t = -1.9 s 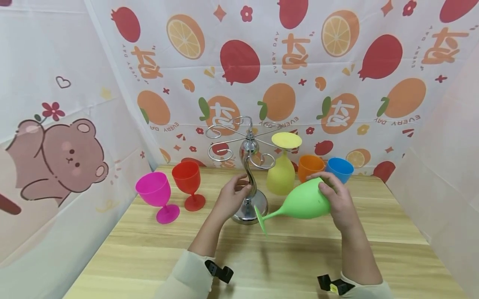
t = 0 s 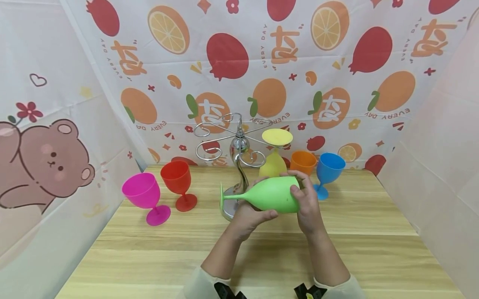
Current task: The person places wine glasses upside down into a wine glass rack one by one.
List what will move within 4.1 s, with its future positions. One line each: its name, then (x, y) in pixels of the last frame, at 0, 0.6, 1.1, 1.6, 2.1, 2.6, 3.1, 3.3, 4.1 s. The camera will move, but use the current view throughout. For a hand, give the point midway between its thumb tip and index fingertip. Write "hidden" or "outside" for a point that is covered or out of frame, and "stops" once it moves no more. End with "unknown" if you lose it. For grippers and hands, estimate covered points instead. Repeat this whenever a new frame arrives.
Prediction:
green plastic wine glass: (268, 195) (263, 192) (263, 191) (264, 191) (265, 190) (267, 185) (267, 183) (267, 183) (262, 179)
left hand: (259, 193) (250, 188) (245, 187) (242, 184) (242, 185) (246, 188) (246, 187) (246, 185) (240, 179)
right hand: (277, 179) (273, 184) (267, 190) (259, 195) (259, 193) (261, 190) stops

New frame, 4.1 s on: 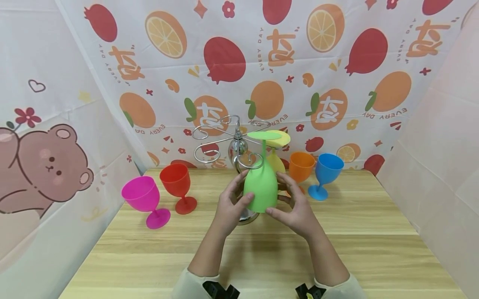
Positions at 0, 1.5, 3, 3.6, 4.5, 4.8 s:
right hand: (259, 191) (259, 192) (256, 194) (253, 195) stops

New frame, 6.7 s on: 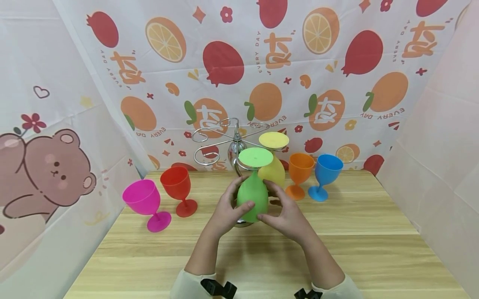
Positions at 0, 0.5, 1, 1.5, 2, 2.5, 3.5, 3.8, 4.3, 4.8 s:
left hand: (239, 188) (237, 186) (235, 184) (235, 184) (235, 184) (235, 184) (214, 173) (215, 167) (231, 168) (233, 174)

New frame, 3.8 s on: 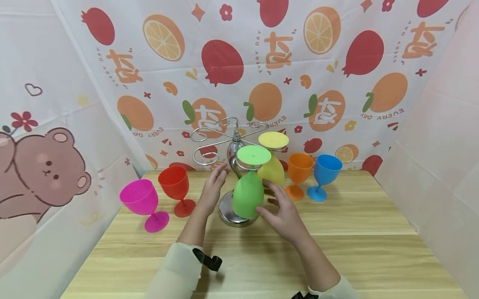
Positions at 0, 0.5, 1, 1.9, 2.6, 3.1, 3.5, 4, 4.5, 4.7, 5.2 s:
green plastic wine glass: (249, 189) (249, 190) (249, 190) (249, 190) (258, 187) (266, 181) (269, 178) stops
left hand: (213, 168) (231, 168) (232, 175) (230, 177) (230, 181) (232, 180) (233, 180) (232, 183) (235, 196) stops
right hand: (246, 194) (246, 194) (244, 195) (241, 194) (250, 190) (257, 186) (261, 183) (262, 181) (263, 182) (263, 181) (277, 178)

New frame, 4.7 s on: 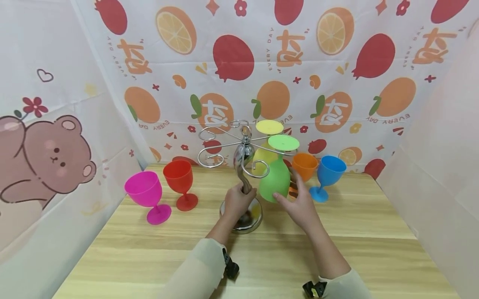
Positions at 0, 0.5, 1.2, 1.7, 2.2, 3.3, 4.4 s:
blue plastic wine glass: (329, 174) (329, 174) (329, 174) (325, 177) (325, 177) (326, 180) (327, 200)
left hand: (239, 193) (238, 194) (238, 194) (239, 194) (238, 195) (239, 193) (230, 187)
right hand: (269, 179) (283, 176) (304, 164) (310, 162) (311, 161) (314, 163) (308, 180)

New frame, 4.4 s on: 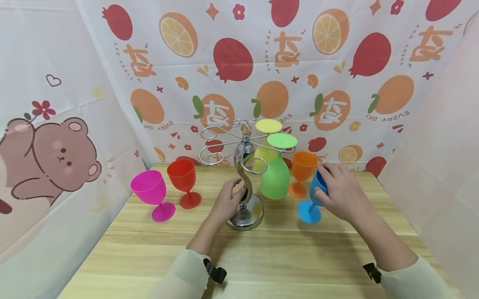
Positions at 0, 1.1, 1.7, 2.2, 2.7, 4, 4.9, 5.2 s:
blue plastic wine glass: (318, 192) (285, 200) (274, 199) (271, 199) (265, 199) (256, 199) (262, 192) (262, 190)
left hand: (231, 184) (234, 193) (260, 201) (260, 202) (247, 198) (233, 191) (244, 190) (246, 190)
right hand: (306, 176) (289, 182) (280, 183) (278, 184) (270, 190) (250, 208) (255, 198) (255, 197)

